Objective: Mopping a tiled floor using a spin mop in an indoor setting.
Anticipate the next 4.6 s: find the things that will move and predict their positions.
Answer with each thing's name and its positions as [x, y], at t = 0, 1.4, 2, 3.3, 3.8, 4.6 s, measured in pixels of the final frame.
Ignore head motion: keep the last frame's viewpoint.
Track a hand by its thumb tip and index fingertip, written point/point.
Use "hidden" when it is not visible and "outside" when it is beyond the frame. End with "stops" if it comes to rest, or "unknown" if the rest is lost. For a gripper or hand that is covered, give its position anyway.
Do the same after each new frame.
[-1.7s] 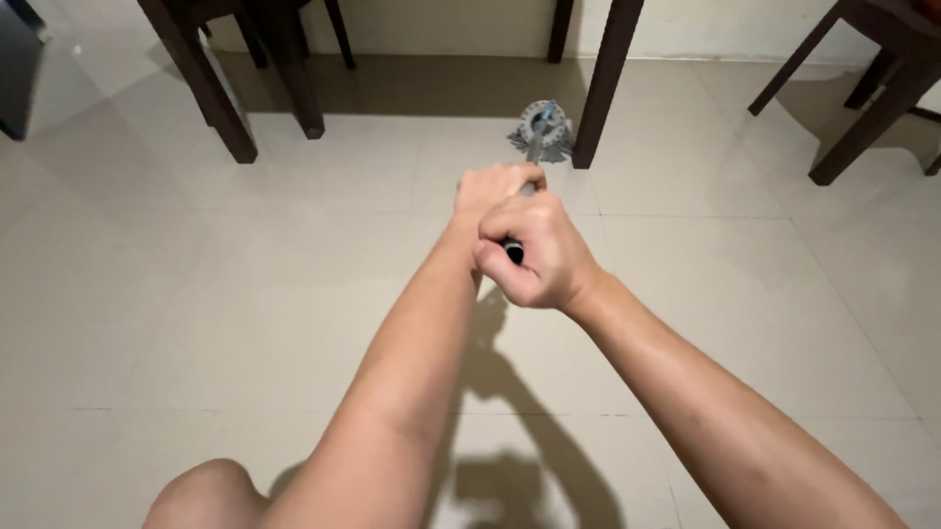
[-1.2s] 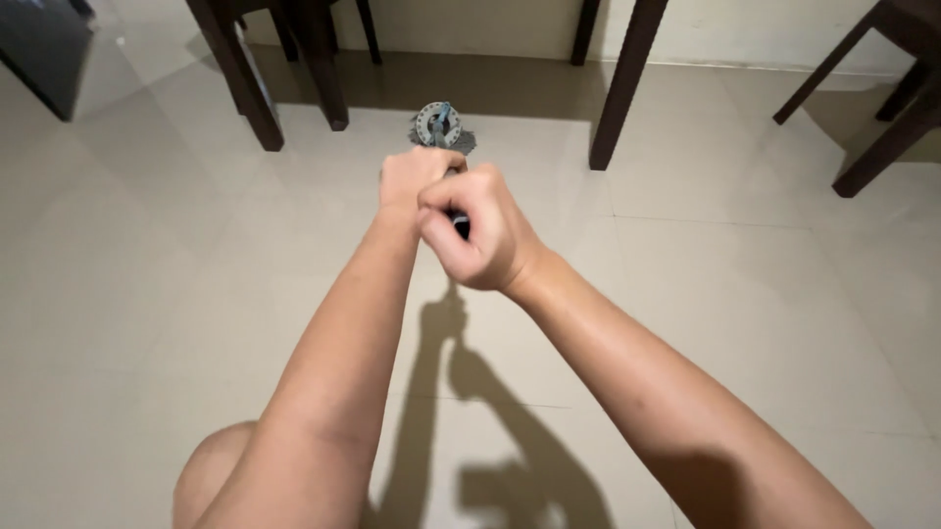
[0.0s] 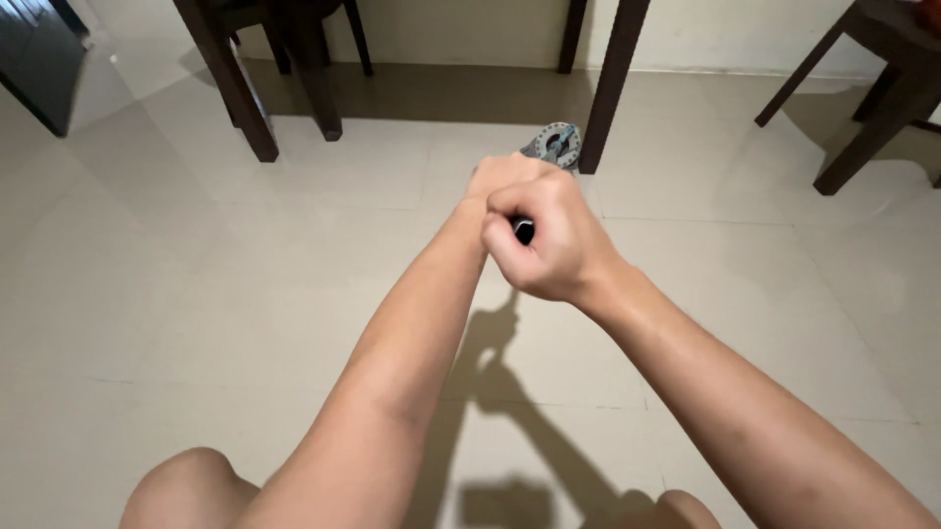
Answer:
spin mop with metal handle and round grey head: [551, 148] [228, 179] [267, 61] [309, 56] [367, 80] [463, 31]
left hand: [549, 195]/[548, 199] [361, 225]/[377, 219] [342, 110]/[347, 123] [354, 96]/[360, 106] [438, 139]/[442, 133] [466, 110]/[468, 112]
right hand: [502, 216]/[517, 229] [141, 126]/[158, 171] outside outside [337, 6]/[344, 26] outside

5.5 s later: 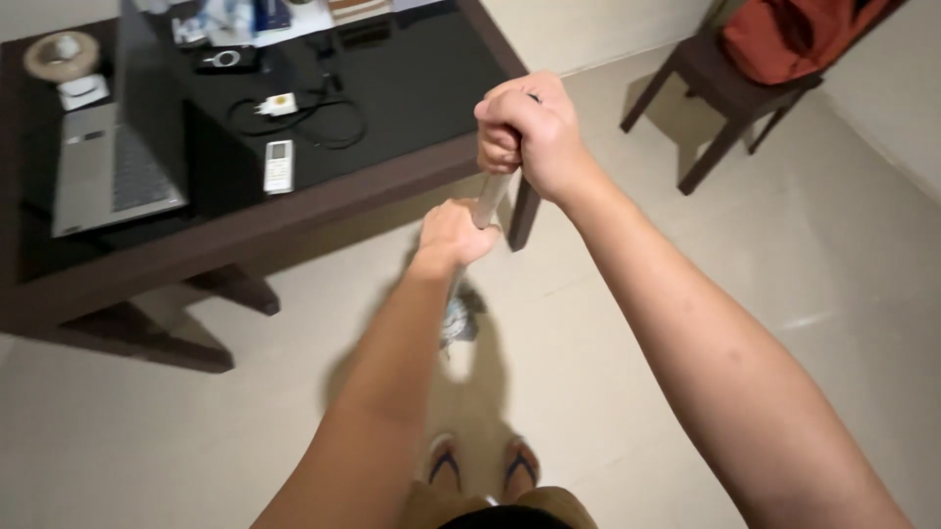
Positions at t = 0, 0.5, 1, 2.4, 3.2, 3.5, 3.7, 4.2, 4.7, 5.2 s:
spin mop with metal handle and round grey head: [488, 203] [520, 201] [676, 261] [685, 185] [746, 204] [792, 247] [776, 235] [656, 155] [705, 158] [854, 279]
left hand: [492, 228]/[484, 220] [511, 232]/[494, 234] [703, 240]/[691, 243] [658, 212]/[654, 210] [722, 252]/[703, 256] [766, 304]/[747, 307] [745, 298]/[726, 300] [620, 204]/[611, 192] [661, 206]/[648, 195] [814, 332]/[787, 332]
right hand: [486, 109]/[519, 146] [556, 100]/[585, 140] [801, 150]/[806, 195] [781, 128]/[769, 162] [864, 62]/[879, 111] [894, 99]/[903, 146] [868, 91]/[874, 134] [759, 47]/[757, 93] [833, 54]/[804, 86] outside

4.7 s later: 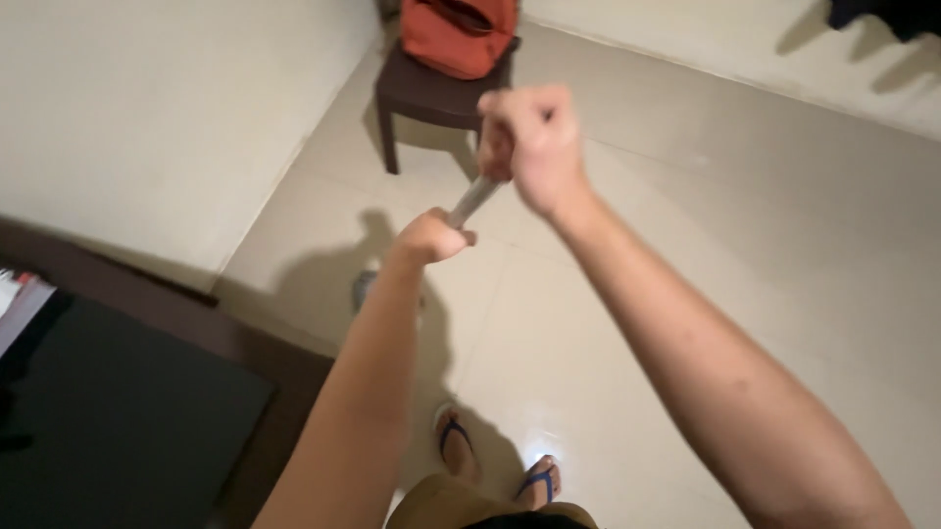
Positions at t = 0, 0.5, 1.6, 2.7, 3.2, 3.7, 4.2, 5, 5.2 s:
spin mop with metal handle and round grey head: [468, 206] [653, 233] [260, 284] [721, 295] [576, 261] [574, 275] [774, 337] [578, 317] [653, 331]
left hand: [468, 244]/[449, 238] [653, 264]/[636, 276] [292, 285]/[289, 276] [715, 324]/[693, 336] [574, 281]/[565, 282] [550, 287]/[538, 280] [738, 340]/[725, 351] [548, 313]/[539, 312] [611, 333]/[596, 328]
right hand: [494, 100]/[496, 143] [657, 109]/[679, 152] [216, 249]/[262, 283] [760, 174]/[796, 223] [614, 163]/[635, 216] [675, 216]/[694, 261] [892, 283]/[897, 333] [663, 291]/[687, 334] [781, 298]/[795, 344]

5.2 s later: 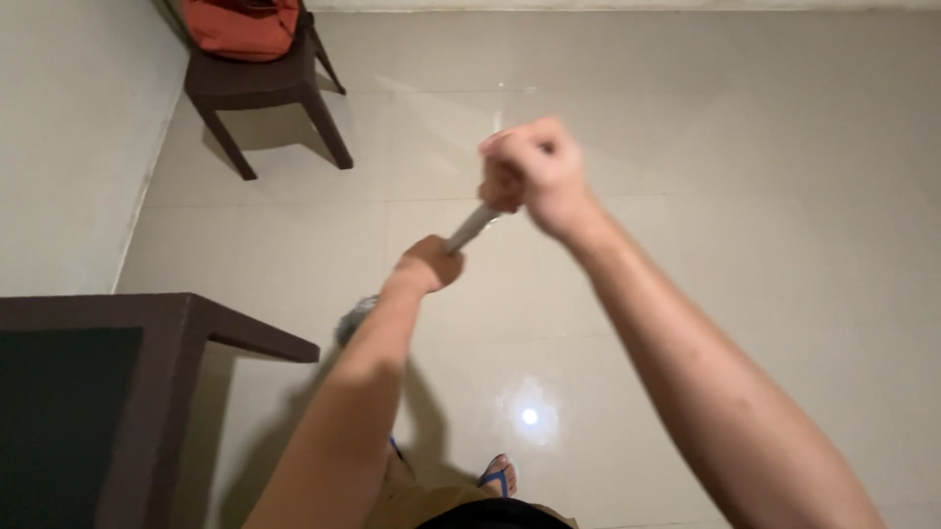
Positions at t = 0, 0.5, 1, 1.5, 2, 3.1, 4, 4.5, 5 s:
spin mop with metal handle and round grey head: [465, 232] [560, 241] [278, 236] [110, 289] [250, 173] [225, 213] [524, 247] [374, 303] [427, 298]
left hand: [460, 256]/[452, 259] [575, 256]/[570, 259] [329, 251]/[324, 258] [155, 295]/[157, 289] [305, 187]/[309, 197] [264, 231]/[267, 248] [544, 262]/[535, 278] [402, 299]/[401, 307] [437, 297]/[431, 304]
right hand: [492, 143]/[518, 180] [536, 168]/[546, 202] [152, 149]/[206, 191] [17, 254]/[64, 285] [125, 84]/[164, 130] [142, 127]/[195, 166] [487, 157]/[533, 196] [279, 253]/[322, 293] [407, 247]/[456, 283]

